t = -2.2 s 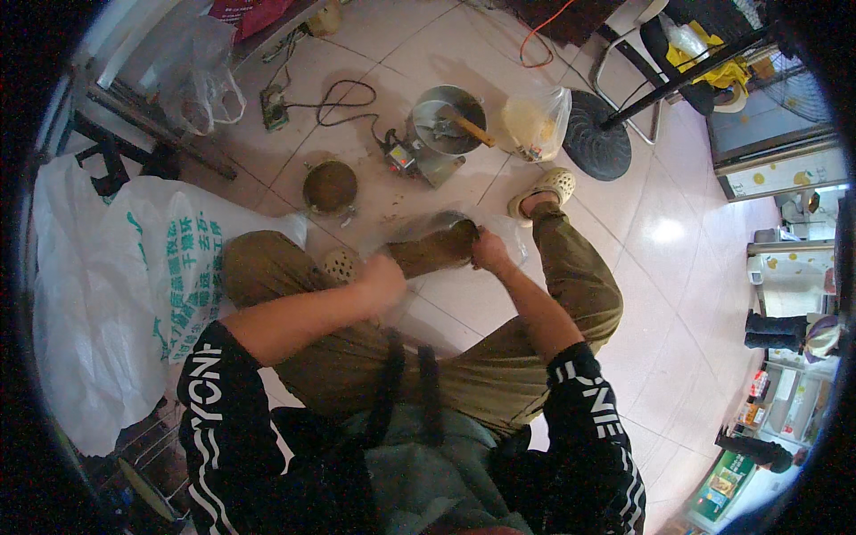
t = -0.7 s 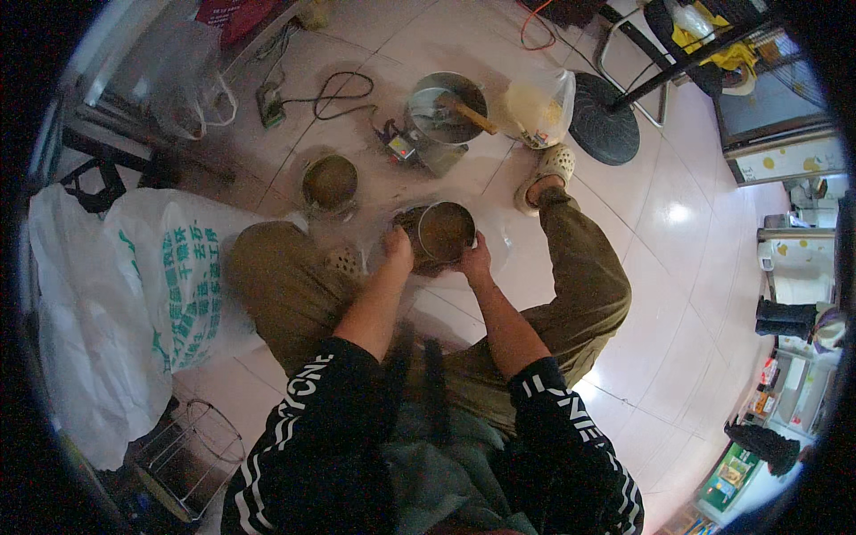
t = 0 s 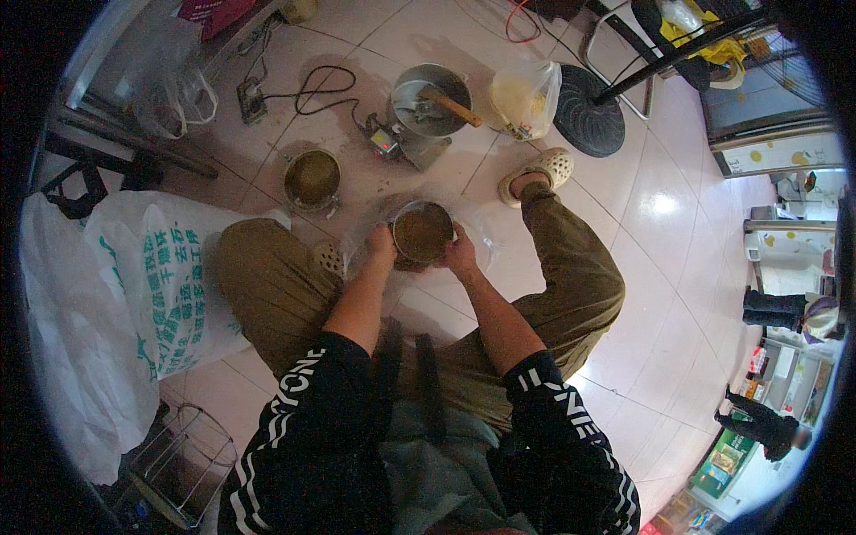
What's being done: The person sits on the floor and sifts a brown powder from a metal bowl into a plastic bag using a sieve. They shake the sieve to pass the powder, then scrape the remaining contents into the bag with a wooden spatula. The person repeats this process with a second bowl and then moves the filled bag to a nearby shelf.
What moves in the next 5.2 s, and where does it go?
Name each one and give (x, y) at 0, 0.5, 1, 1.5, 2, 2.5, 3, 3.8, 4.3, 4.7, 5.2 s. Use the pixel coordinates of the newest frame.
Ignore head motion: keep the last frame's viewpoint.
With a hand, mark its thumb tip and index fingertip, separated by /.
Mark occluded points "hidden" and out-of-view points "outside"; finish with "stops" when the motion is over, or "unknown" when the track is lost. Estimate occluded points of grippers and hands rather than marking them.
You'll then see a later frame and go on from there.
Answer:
round metal sieve: (423, 231) (435, 233) (427, 238) (437, 233) (437, 236) (418, 239) (445, 233) (438, 233) (438, 236) (443, 230) (426, 239)
right hand: (446, 243)/(453, 221) (439, 250)/(451, 231) (431, 258)/(448, 237) (449, 261)/(462, 237) (434, 260)/(449, 239) (431, 251)/(445, 229) (463, 239)/(462, 221) (447, 248)/(452, 237) (444, 248)/(454, 238) (450, 247)/(457, 237) (448, 245)/(452, 233)

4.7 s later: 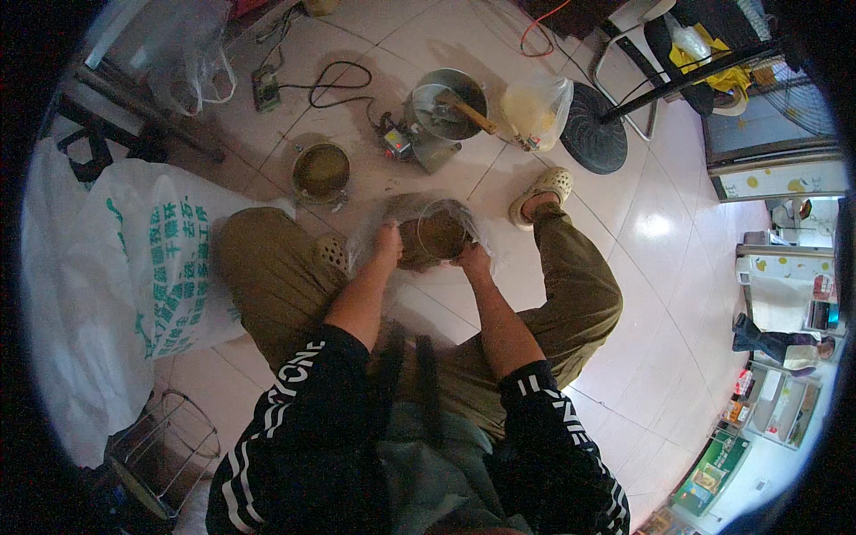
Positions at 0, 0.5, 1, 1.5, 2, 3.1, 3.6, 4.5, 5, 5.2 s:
round metal sieve: (444, 231) (428, 239) (424, 239) (429, 232) (420, 243) (410, 233) (390, 220) (414, 238) (426, 236) (435, 237)
clear plastic bag of brown powder: (421, 234) (416, 237) (412, 236) (408, 240) (408, 241) (398, 225) (370, 263) (403, 237) (405, 239) (417, 239)
left hand: (396, 219)/(399, 235) (389, 219)/(391, 237) (383, 218)/(385, 234) (380, 224)/(381, 238) (382, 225)/(386, 240) (376, 211)/(383, 223) (363, 205)/(364, 215) (375, 220)/(378, 227) (378, 220)/(379, 234) (389, 219)/(388, 234)
right hand: (451, 248)/(458, 239) (450, 245)/(453, 234) (446, 244)/(452, 231) (443, 247)/(448, 237) (444, 248)/(446, 236) (418, 252)/(427, 237) (412, 225)/(414, 220) (420, 256)/(431, 248) (433, 255)/(444, 241) (446, 253)/(456, 242)

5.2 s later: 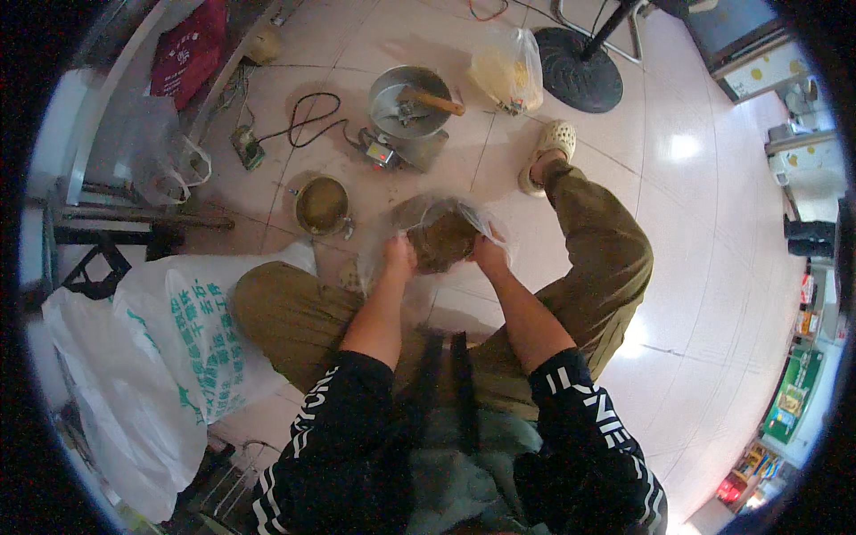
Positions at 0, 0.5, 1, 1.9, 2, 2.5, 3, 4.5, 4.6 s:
round metal sieve: (449, 230) (444, 234) (435, 237) (437, 237) (433, 229) (438, 236) (440, 229) (432, 240) (435, 240)
left hand: (399, 227)/(403, 242) (397, 234)/(406, 246) (390, 231)/(395, 245) (391, 232)/(397, 245) (384, 239)/(391, 250) (393, 232)/(398, 244) (390, 233)/(395, 246) (393, 236)/(397, 247) (397, 235)/(401, 247)
right hand: (465, 242)/(473, 228) (468, 239)/(472, 229) (459, 242)/(464, 225) (461, 236)/(465, 221) (453, 236)/(455, 221) (463, 235)/(466, 227) (452, 240)/(455, 227) (458, 239)/(460, 219) (461, 240)/(464, 218)

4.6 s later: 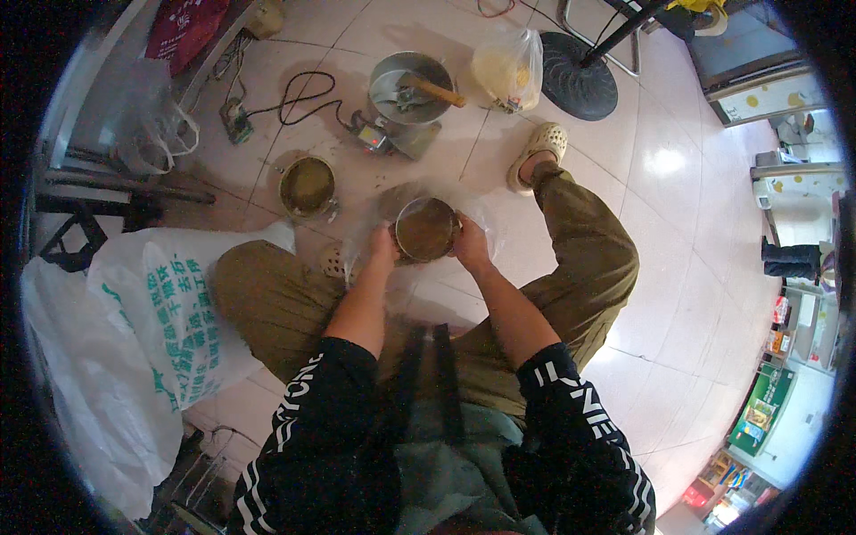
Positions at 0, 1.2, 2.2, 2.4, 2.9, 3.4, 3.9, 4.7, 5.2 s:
round metal sieve: (427, 229) (447, 217) (436, 228) (439, 226) (436, 221) (421, 228) (416, 232) (419, 227) (302, 172)
left hand: (389, 219)/(392, 232) (392, 215)/(394, 230) (390, 217)/(395, 230) (395, 215)/(399, 227) (413, 226)/(408, 230) (407, 233)/(399, 232) (406, 234)/(394, 230) (404, 230)/(395, 234) (277, 175)/(281, 177)
right hand: (453, 231)/(459, 210) (461, 232)/(463, 221) (453, 238)/(458, 223) (454, 238)/(462, 222) (442, 253)/(448, 230) (438, 241)/(443, 228) (449, 209)/(451, 209) (447, 199)/(448, 202) (456, 196)/(449, 195)

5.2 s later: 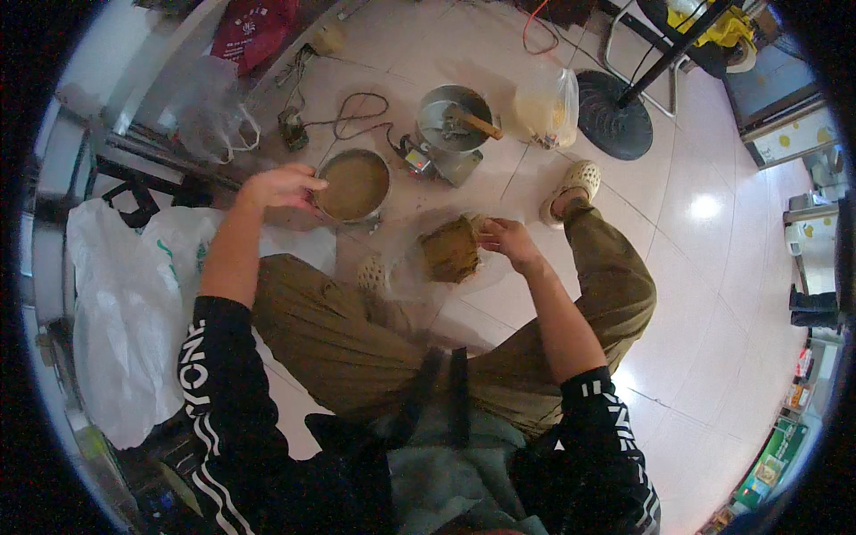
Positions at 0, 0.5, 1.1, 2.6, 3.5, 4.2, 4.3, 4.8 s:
round metal sieve: (352, 185) (325, 189) (344, 196) (350, 200) (321, 185) (289, 134) (294, 131) (286, 140)
clear plastic bag of brown powder: (448, 250) (441, 249) (451, 241) (423, 240) (423, 240) (429, 254) (443, 245) (414, 246)
left hand: (329, 183)/(332, 186) (316, 198)/(309, 197) (336, 215)/(325, 201) (348, 224)/(339, 223) (321, 200)/(317, 200) (264, 155)/(267, 161) (264, 154)/(267, 160) (262, 164)/(265, 168)
right hand: (488, 223)/(483, 223) (483, 246)/(481, 241) (482, 255)/(480, 245) (392, 190)/(376, 163) (453, 218)/(439, 184) (459, 254)/(459, 227) (422, 276)/(427, 243) (418, 250)/(422, 228)

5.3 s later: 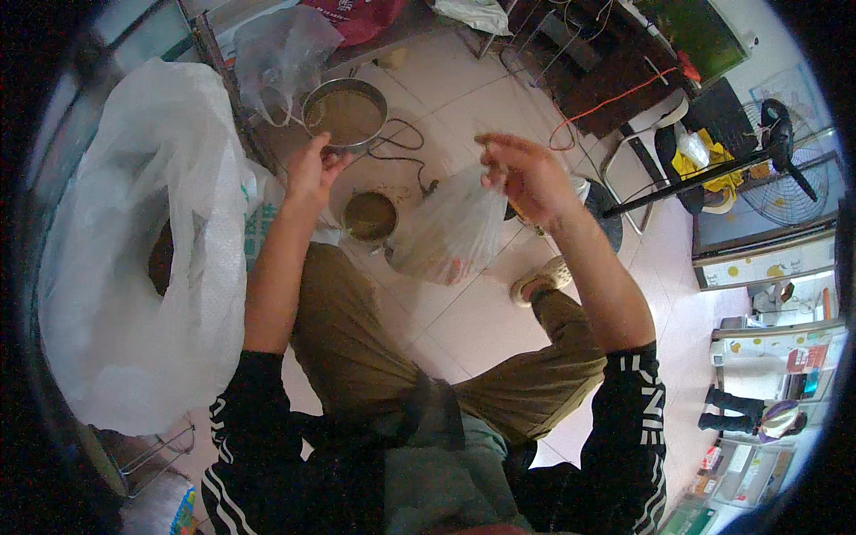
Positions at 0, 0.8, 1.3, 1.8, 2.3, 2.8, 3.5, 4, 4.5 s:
round metal sieve: (345, 115) (338, 115) (367, 119) (482, 148) (512, 198) (490, 193) (498, 189) stops
clear plastic bag of brown powder: (447, 231) (388, 149) (390, 143) (390, 143) (390, 143) (390, 143) (390, 143) (402, 133) (527, 60)
left hand: (328, 134)/(330, 139) (317, 134)/(321, 136) (345, 134)/(347, 139) (445, 147)/(446, 157) (418, 191)/(405, 189) (346, 205)/(343, 208) (343, 205)/(340, 201) (384, 116)/(378, 119) (437, 3)/outside
right hand: (493, 147)/(477, 141) (386, 104)/(382, 109) (413, 110)/(398, 124) (509, 164)/(496, 175) (524, 211)/(521, 218) (509, 200)/(514, 214) (430, 253)/(425, 255) (461, 217)/(453, 210) (525, 129)/(520, 109)

